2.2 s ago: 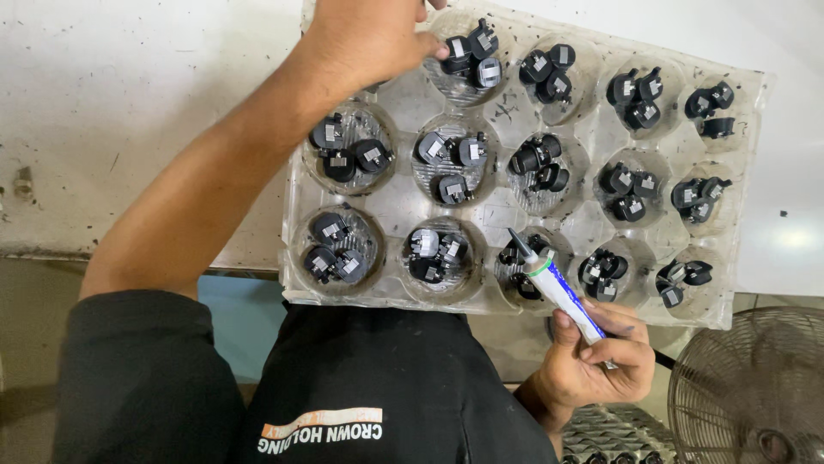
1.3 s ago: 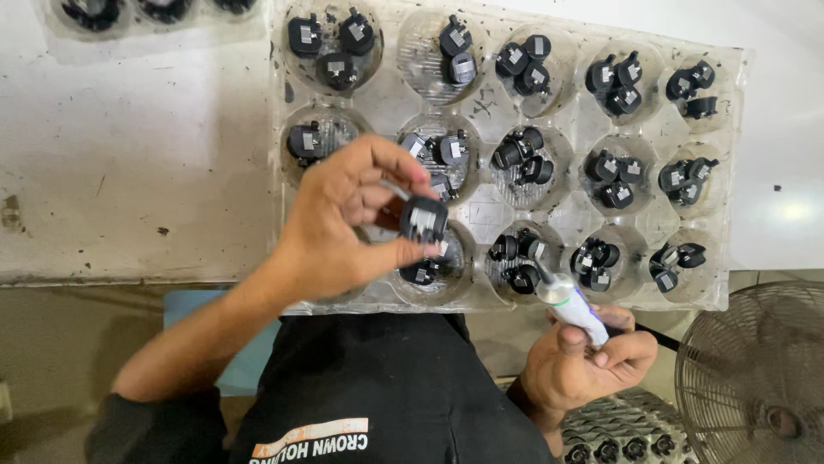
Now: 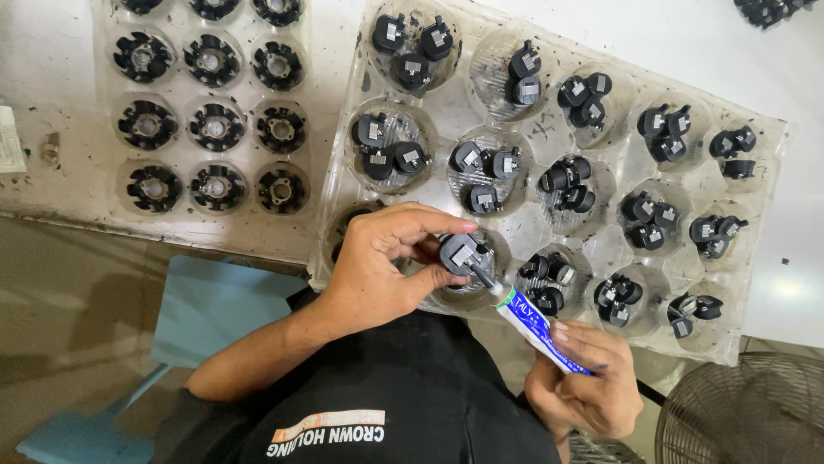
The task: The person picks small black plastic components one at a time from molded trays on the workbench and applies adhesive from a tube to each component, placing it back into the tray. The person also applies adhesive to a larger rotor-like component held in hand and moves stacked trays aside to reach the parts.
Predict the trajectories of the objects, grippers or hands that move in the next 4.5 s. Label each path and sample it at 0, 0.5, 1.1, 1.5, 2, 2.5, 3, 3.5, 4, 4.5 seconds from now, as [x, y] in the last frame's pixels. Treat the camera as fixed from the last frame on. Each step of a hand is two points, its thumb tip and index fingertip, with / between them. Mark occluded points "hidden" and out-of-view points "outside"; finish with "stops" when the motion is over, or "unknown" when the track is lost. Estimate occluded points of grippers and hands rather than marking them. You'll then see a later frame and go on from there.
blue and white adhesive tube: [534, 324] [529, 322] [542, 327] [536, 324] [531, 316] [616, 322] [652, 337] [588, 324] [551, 283] [404, 277]
small black plastic coil: [460, 253] [455, 249] [457, 261] [462, 269] [457, 262] [493, 82] [489, 83] [486, 83] [486, 83] hidden
left hand: [459, 272]/[471, 229] [451, 270]/[463, 225] [459, 293]/[466, 239] [454, 294]/[472, 250] [444, 279]/[470, 243] [500, 106]/[500, 56] [486, 89]/[484, 68] [344, 189]/[329, 172] [304, 210]/[289, 176] [279, 213]/[285, 201]
right hand: [529, 353]/[560, 381] [522, 352]/[562, 379] [548, 329]/[582, 373] [522, 361]/[566, 382] [542, 333]/[565, 374] [612, 330]/[644, 379] [650, 348]/[677, 394] [587, 332]/[620, 374] [546, 285]/[574, 305] [355, 239]/[374, 259]

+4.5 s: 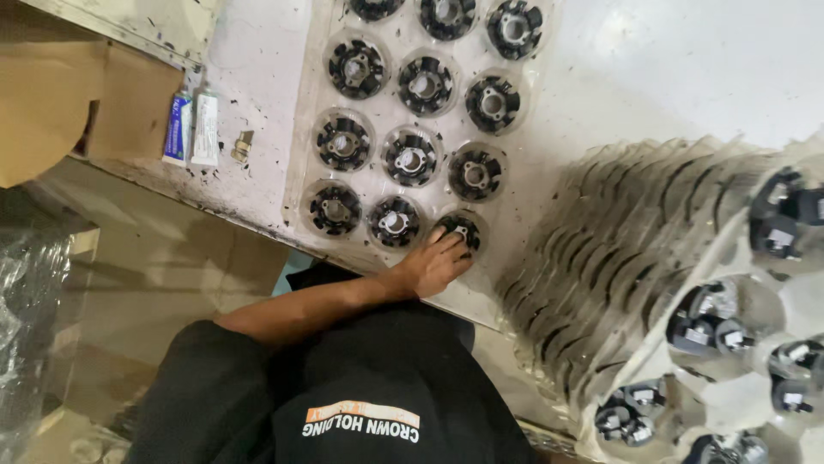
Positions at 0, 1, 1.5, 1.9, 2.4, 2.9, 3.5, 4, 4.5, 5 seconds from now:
blue and white adhesive tube: outside [407, 341] [411, 339] [401, 328] [400, 330] [373, 338] [364, 340] [364, 340] [367, 340] [377, 341]
black rotor with metal hub: [333, 208] [333, 208] [333, 208] [333, 208] [321, 267] [320, 292] [313, 298] [312, 296] stops
left hand: [453, 274]/[465, 264] [412, 301]/[411, 300] [313, 232]/[303, 214] [323, 256]/[303, 223] [284, 313]/[292, 247] [282, 315]/[321, 293] [298, 310]/[324, 294] [304, 303]/[330, 289] [299, 296]/[327, 282] [302, 276]/[331, 256]
right hand: [627, 416]/[648, 449] [404, 344]/[415, 370] [406, 352]/[420, 371] [398, 341]/[412, 359] [394, 341]/[413, 358] [376, 345]/[387, 369] [374, 341]/[372, 370] [373, 340]/[371, 370] [373, 341]/[373, 370] [380, 344]/[381, 373]

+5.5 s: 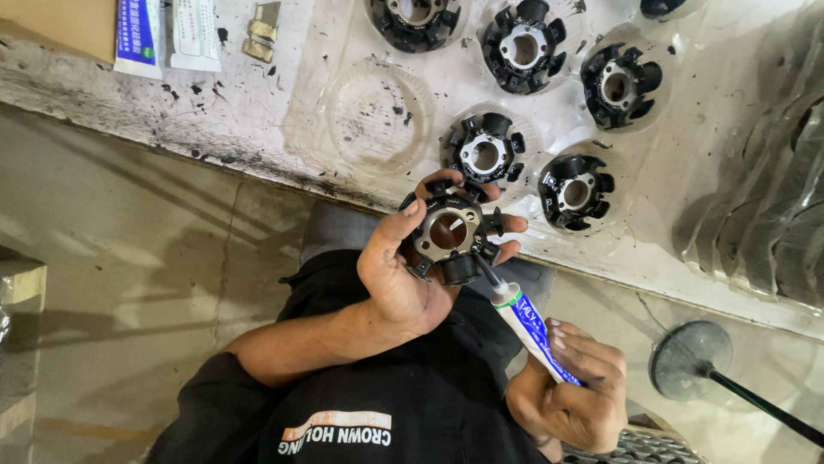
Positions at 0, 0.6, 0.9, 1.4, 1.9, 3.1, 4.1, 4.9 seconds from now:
blue and white adhesive tube: [530, 329] [564, 347] [552, 330] [557, 336] [574, 325] [516, 337] [543, 339] [529, 334]
black rotor with metal hub: [449, 232] [407, 158] [387, 128] [379, 116] stops
black rotor with metal hub: [415, 10] [415, 10] [415, 10] outside [398, 201] [436, 264] [432, 245] [449, 239]
left hand: [409, 206]/[457, 177] [360, 124]/[415, 104] [391, 86]/[411, 72] [482, 37]/outside [376, 241]/[434, 118] [463, 269]/[486, 234] [377, 201]/[440, 176] [402, 190]/[460, 186]
right hand: [541, 331]/[554, 383] [565, 347]/[595, 394] [552, 342]/[580, 383] [553, 350]/[584, 393] [570, 342]/[606, 364] [535, 334]/[549, 397] [547, 338]/[564, 395] [540, 333]/[557, 389]

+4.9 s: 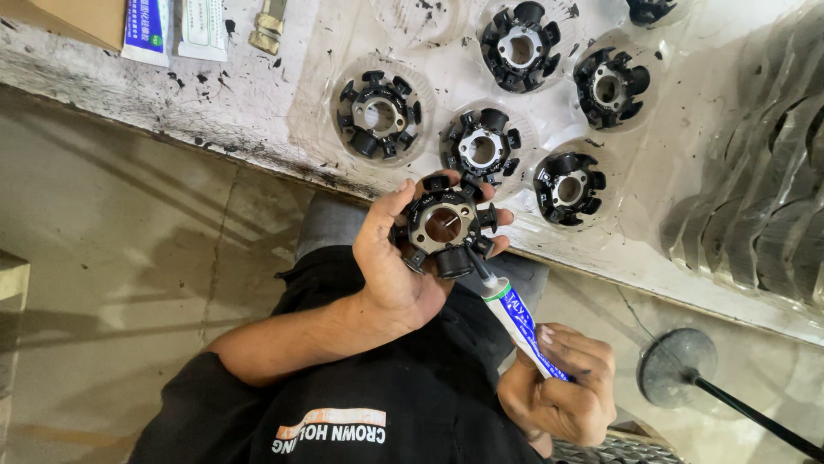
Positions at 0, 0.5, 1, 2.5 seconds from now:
blue and white adhesive tube: [519, 324] [559, 334] [536, 327] [550, 350]
black rotor with metal hub: [444, 226] [432, 72] hidden hidden
black rotor with metal hub: [520, 48] [520, 48] [520, 48] [475, 199]
left hand: [399, 182]/[455, 179] [395, 27]/[442, 26] unknown
right hand: [530, 323]/[546, 376] [551, 334]/[580, 386] [536, 332]/[569, 386] [546, 346]/[581, 388]

